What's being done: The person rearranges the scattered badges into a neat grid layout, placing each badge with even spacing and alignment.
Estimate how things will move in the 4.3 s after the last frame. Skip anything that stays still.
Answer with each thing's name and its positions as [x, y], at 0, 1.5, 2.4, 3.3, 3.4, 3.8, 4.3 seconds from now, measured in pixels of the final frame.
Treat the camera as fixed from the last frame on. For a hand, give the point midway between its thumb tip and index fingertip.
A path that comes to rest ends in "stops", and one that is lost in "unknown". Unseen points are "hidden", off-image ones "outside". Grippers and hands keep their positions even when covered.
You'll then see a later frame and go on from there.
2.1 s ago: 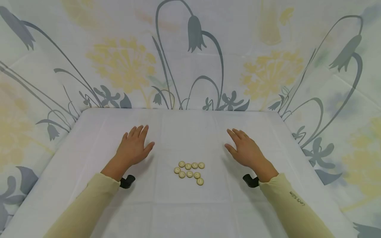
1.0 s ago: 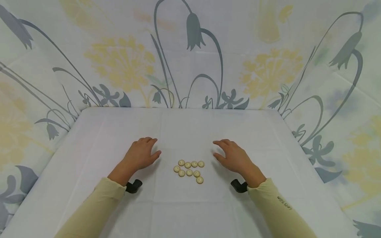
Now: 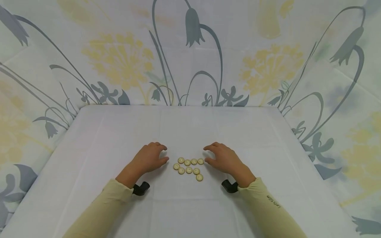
round cream badge: [176, 167] [177, 166] [176, 166] [172, 151] [170, 150] [163, 145] [156, 139]
left hand: [169, 154] [179, 166] [178, 166] [175, 151] [173, 151] [166, 145] [159, 139]
right hand: [206, 155] [201, 162] stops

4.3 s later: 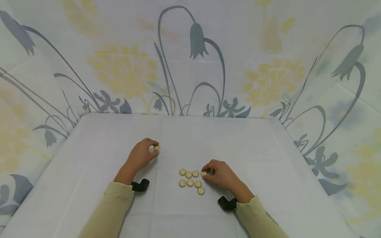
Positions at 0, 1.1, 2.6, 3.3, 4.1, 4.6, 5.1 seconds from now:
round cream badge: [157, 148] [147, 145] stops
left hand: [160, 148] [150, 144] [154, 145] [174, 156] [186, 170] [187, 172] [186, 173]

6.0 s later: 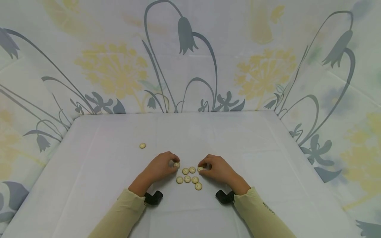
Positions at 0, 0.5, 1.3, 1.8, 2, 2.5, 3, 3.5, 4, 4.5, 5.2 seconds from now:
round cream badge: [177, 165] [171, 159] [162, 150] [157, 146] [154, 145] [151, 145] stops
left hand: [180, 165] [175, 159] [166, 149] [161, 146] [158, 144] [155, 143] [154, 143] [154, 144] [154, 144] [154, 144] [159, 145]

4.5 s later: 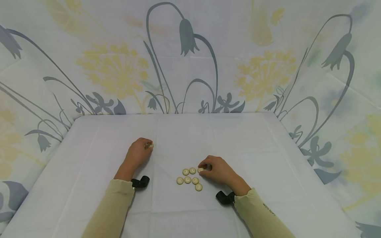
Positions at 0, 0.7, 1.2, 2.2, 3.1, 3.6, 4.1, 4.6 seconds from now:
left hand: [154, 144] [160, 146] [170, 152] [186, 180] [186, 184] [185, 184] [183, 183] [180, 176]

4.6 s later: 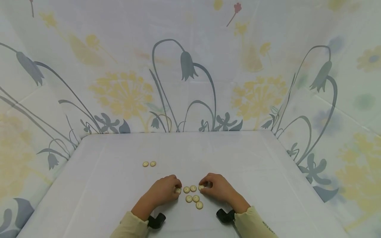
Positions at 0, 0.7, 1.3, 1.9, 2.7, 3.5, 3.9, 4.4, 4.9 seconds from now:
round cream badge: [178, 191] [168, 174] [165, 166] [162, 163] stops
left hand: [181, 191] [172, 174] [168, 166] [165, 162] [163, 162] [164, 162] [164, 162] [170, 167] [177, 175]

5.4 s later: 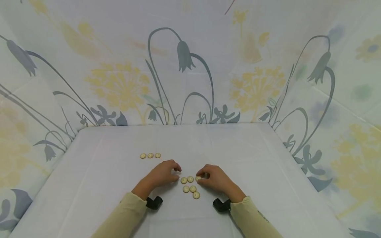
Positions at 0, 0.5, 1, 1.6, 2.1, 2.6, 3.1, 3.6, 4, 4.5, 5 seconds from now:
round cream badge: [183, 180] [184, 180] [184, 180] [183, 179] [178, 175] [174, 171] [168, 168] [162, 166] [159, 163] stops
left hand: [182, 174] [186, 180] [187, 181] [186, 180] [182, 175] [177, 171] [171, 169] [166, 166] [162, 163] stops

